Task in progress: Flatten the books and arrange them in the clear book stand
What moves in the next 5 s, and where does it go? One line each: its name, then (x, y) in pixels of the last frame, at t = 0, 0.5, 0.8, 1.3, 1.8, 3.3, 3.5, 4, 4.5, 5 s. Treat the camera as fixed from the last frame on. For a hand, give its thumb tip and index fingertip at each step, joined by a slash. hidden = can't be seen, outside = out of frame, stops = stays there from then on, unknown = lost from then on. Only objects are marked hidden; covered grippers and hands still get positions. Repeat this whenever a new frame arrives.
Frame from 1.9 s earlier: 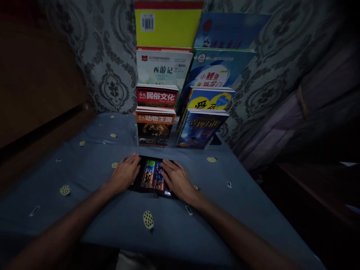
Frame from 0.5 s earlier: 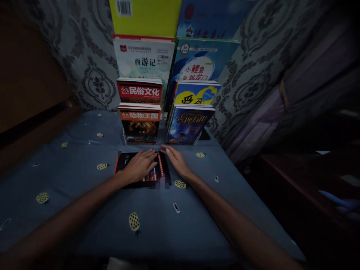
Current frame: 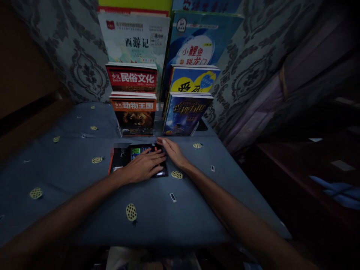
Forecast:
left hand: (163, 168)/(168, 159) (161, 178)/(167, 164) (143, 161)/(148, 150) (116, 164)/(123, 154) (103, 189)/(114, 175) (160, 179)/(168, 172) (155, 169)/(161, 161) (142, 156)/(146, 148) (142, 156)/(145, 148) (125, 157)/(127, 148)
right hand: (162, 139)/(154, 138) (160, 142)/(153, 142) (157, 147)/(153, 143) (156, 151)/(152, 146) (156, 151)/(151, 147) (159, 146)/(153, 143) (159, 146)/(153, 143) (144, 163)/(140, 149) (150, 159)/(151, 147) (150, 159)/(151, 147)

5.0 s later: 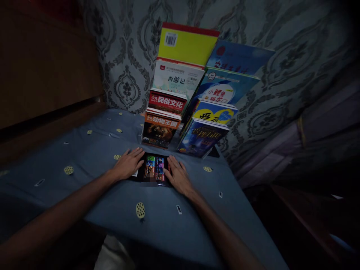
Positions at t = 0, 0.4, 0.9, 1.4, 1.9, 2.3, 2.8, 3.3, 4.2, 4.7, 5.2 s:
black and red paperback book with golden landscape cover: (150, 169) (150, 169) (152, 165) (153, 163) (156, 154) (153, 157) (152, 172) stops
left hand: (143, 160)/(145, 153) (154, 184)/(156, 167) (154, 184)/(152, 173) (153, 177)/(150, 173) (144, 154)/(139, 163) (142, 143)/(144, 150) (140, 156)/(139, 159) (142, 158)/(145, 147) (141, 157)/(145, 146) (140, 154)/(145, 146) (140, 155)/(146, 153)
right hand: (164, 168)/(166, 158) (163, 168)/(165, 157) (164, 167)/(165, 157) (170, 159)/(164, 163) (172, 158)/(171, 151) (172, 156)/(171, 163) (166, 168)/(172, 176) (143, 162)/(140, 153) (167, 163)/(164, 154) stops

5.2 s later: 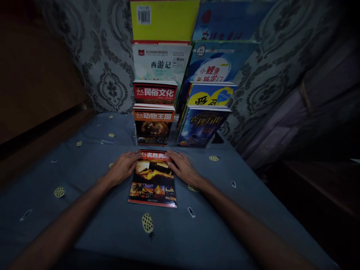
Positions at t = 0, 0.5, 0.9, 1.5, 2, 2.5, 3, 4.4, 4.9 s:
black and red paperback book with golden landscape cover: (154, 177) (154, 177) (154, 177) (154, 177) (154, 177) (154, 177) (154, 177) (153, 167) (156, 169)
left hand: (137, 160)/(144, 156) (137, 159)/(144, 153) (142, 161)/(145, 154) (165, 161)/(169, 154) (169, 177)/(175, 169) (163, 214)/(183, 208) (155, 204)/(182, 203) (163, 187)/(173, 180) (143, 157)/(145, 148)
right hand: (168, 162)/(164, 154) (168, 162)/(163, 155) (171, 159)/(166, 153) (175, 152)/(171, 145) (174, 154)/(168, 150) (172, 158)/(166, 154) (167, 163)/(161, 156) (161, 155)/(156, 149) (162, 156)/(157, 150)

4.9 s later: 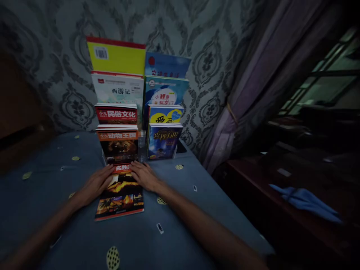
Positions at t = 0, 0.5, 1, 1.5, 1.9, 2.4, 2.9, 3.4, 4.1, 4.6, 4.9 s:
left hand: (112, 178)/(115, 167) (104, 219)/(113, 198) (108, 206)/(115, 190) (114, 175)/(117, 167) (114, 175)/(116, 167) (112, 174)/(114, 172) (115, 174)/(120, 170) (129, 171)/(138, 166) (128, 170)/(140, 166) (127, 170)/(139, 163) (126, 171)/(139, 162)
right hand: (132, 173)/(127, 167) (132, 174)/(127, 169) (132, 173)/(127, 167) (132, 172)/(130, 166) (136, 176)/(131, 168) (137, 196)/(133, 187) (136, 200)/(132, 190) (136, 199)/(134, 190) (138, 198)/(134, 188) (138, 174)/(133, 166) (138, 171)/(133, 164)

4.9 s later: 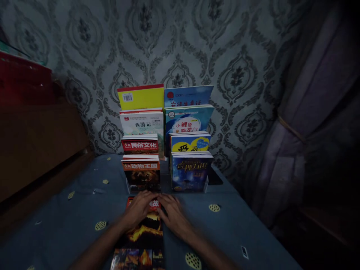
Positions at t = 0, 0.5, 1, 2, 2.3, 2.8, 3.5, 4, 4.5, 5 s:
left hand: (147, 204)/(161, 195) (141, 205)/(152, 198) (129, 204)/(138, 196) (144, 205)/(154, 200) (148, 203)/(159, 198) (129, 203)/(139, 199) (126, 204)/(132, 199) (122, 202)/(132, 198) stops
right hand: (159, 207)/(154, 197) (159, 208)/(154, 197) (157, 208)/(153, 198) (157, 213)/(156, 204) (157, 213)/(155, 206) (158, 214)/(155, 205) (140, 211)/(138, 200) (140, 211)/(138, 204) (120, 238)/(116, 233) outside

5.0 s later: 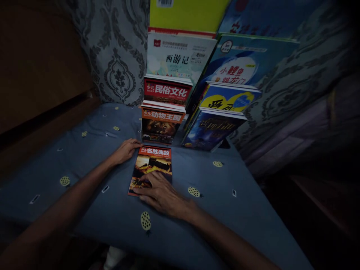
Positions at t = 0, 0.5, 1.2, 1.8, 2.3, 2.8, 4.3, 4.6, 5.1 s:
black and red paperback book with golden landscape cover: (152, 172) (152, 172) (152, 172) (152, 172) (152, 172) (159, 177) (161, 181) stops
left hand: (134, 148)/(146, 146) (136, 148)/(146, 146) (166, 159)/(171, 155) (172, 197)/(181, 192) (145, 162)/(146, 149) (152, 156)/(152, 152) (134, 192)/(155, 189) (133, 188)/(156, 182) (145, 161)/(156, 158)
right hand: (140, 197)/(132, 191) (169, 157)/(164, 152) (172, 154)/(166, 150) (172, 154)/(166, 149) (165, 159)/(167, 149) (166, 163)/(170, 146) (167, 169)/(167, 155) (176, 172)/(176, 158) (175, 172)/(175, 159)

